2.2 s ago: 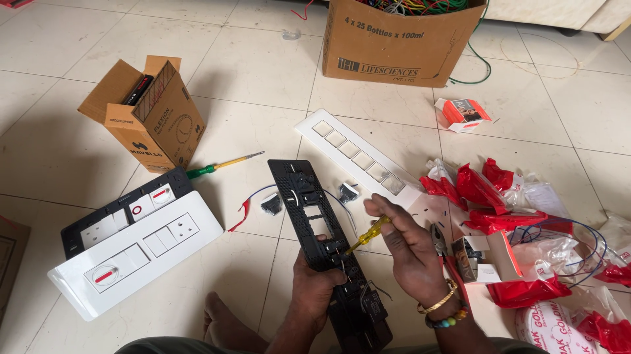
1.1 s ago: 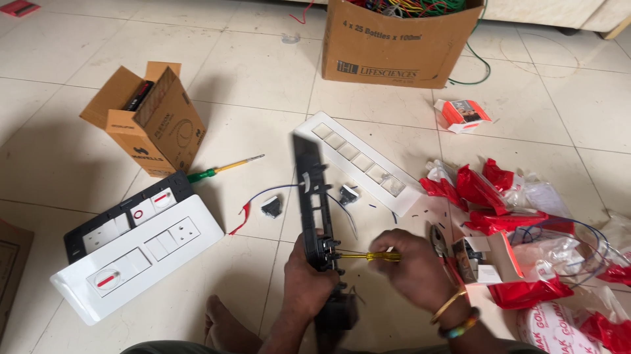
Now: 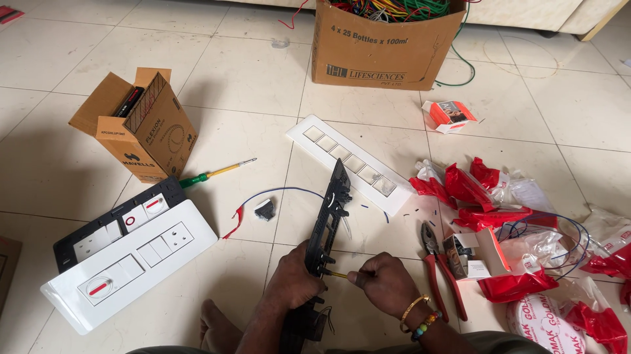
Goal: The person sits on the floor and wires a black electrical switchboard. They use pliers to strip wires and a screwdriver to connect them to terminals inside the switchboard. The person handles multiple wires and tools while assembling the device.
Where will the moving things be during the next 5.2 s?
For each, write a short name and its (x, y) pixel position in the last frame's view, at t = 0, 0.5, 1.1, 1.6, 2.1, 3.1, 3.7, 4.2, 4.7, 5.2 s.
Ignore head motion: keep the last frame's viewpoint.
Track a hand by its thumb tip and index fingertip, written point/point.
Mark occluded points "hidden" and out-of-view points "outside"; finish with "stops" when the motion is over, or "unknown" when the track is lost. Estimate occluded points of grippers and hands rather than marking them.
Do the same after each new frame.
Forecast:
yellow screwdriver: (350, 276) (357, 265) (360, 265) (363, 268) (359, 266) (357, 267) (365, 269) stops
left hand: (321, 288)/(319, 249) (323, 285)/(322, 253) (322, 286)/(318, 250) (328, 285)/(324, 250) (328, 285)/(323, 253) (329, 272)/(314, 248) (324, 268)/(313, 242) (326, 287)/(319, 253) stops
right hand: (350, 277)/(364, 282) (356, 273)/(368, 273) (354, 274)/(367, 268) (360, 268)/(375, 273) (357, 272)/(370, 273) (354, 276)/(363, 265) (357, 275)/(368, 268) (356, 267)/(368, 272) (356, 274)/(367, 269) (357, 278)/(371, 269)

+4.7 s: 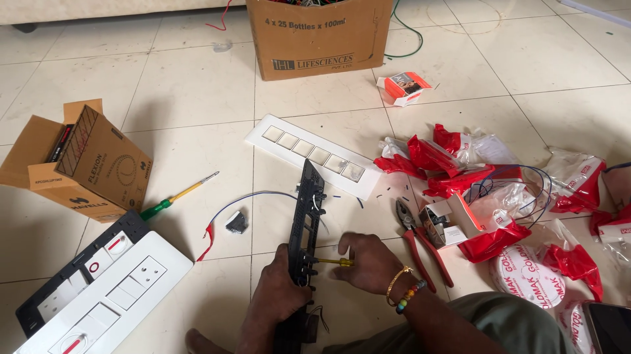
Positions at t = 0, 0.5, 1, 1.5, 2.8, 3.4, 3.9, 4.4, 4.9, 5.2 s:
black switchboard panel: (302, 258) (302, 257) (303, 257) (301, 255) (289, 256) (306, 259) (306, 259) (315, 259) (312, 260) (309, 265)
yellow screwdriver: (341, 262) (342, 260) (341, 261) (341, 250) (317, 222) (311, 236) (307, 245) (316, 244) (317, 247) (313, 249)
left hand: (307, 290)/(297, 257) (308, 293)/(298, 256) (312, 287)/(299, 255) (311, 276)/(300, 255) (327, 271)/(317, 256) (346, 277)/(347, 281) (315, 252)/(315, 237) (327, 279)/(310, 238) (320, 295)/(306, 234) (319, 298)/(300, 234)
right hand: (337, 268)/(347, 259) (338, 271)/(350, 259) (341, 263)/(353, 271) (343, 243)/(348, 235) (326, 216)/(317, 196) (313, 233)/(303, 214) (317, 246)/(299, 230) (320, 245)/(305, 229) (318, 248)/(300, 232) (319, 249)/(304, 235)

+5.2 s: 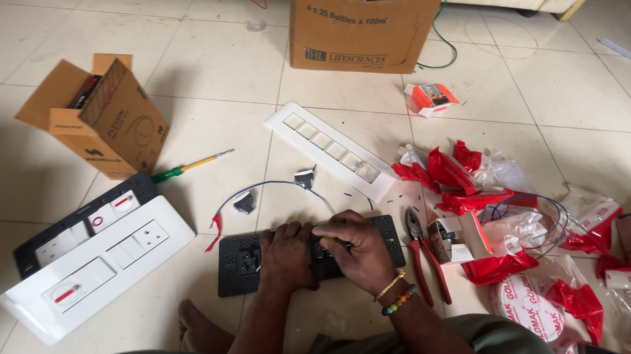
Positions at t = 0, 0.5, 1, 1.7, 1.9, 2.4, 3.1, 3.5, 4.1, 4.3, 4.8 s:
black switchboard panel: (312, 255) (298, 260) stops
yellow screwdriver: (321, 239) (413, 222) (387, 241) stops
red-handled pliers: (420, 247) (420, 247) (414, 230) (419, 233) (422, 222) (340, 265) (328, 262) (327, 260) (407, 217) (409, 219) (413, 227)
blue wire with red tag: (269, 181) (269, 181) (269, 181) (222, 174) (208, 263) (219, 292) (208, 287) (220, 293) (224, 278) (230, 278) (241, 287)
left hand: (314, 290)/(306, 224) (306, 301)/(298, 233) (313, 230)/(313, 210) (280, 180)/(285, 173) (269, 229)/(271, 227) (302, 243)/(305, 243) (308, 249)/(302, 251) (313, 248)/(302, 251) (313, 235)/(305, 239) (316, 241)/(320, 243) (330, 267)/(332, 270)
right hand: (326, 241)/(313, 224) (408, 206)/(405, 189) (403, 234)/(405, 223) (410, 244)/(421, 243) (413, 242)/(411, 242) (354, 316)/(331, 273) (344, 315)/(334, 297) (340, 309)/(318, 283) (405, 232)/(405, 226) (396, 230)/(400, 219) (349, 254)/(341, 254)

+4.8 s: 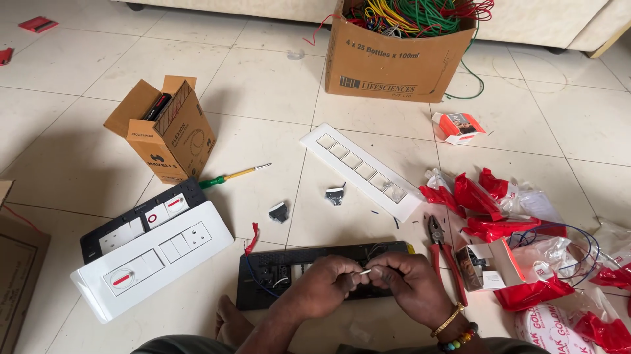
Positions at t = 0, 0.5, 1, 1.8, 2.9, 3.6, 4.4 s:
blue wire with red tag: (272, 293) (247, 269) (256, 293) (273, 310) (232, 278) (228, 303) (228, 311)
left hand: (359, 280)/(360, 283) (352, 267)/(343, 264) (352, 271)/(345, 271) (351, 276)/(349, 277) (315, 268)/(315, 270) (317, 275)/(319, 274) (321, 279)/(325, 275)
right hand: (376, 270)/(369, 269) (373, 261)/(376, 274) (374, 257)/(376, 275) (365, 270)/(366, 270) (411, 268)/(410, 241) (404, 247)/(410, 245) (397, 252)/(398, 236)

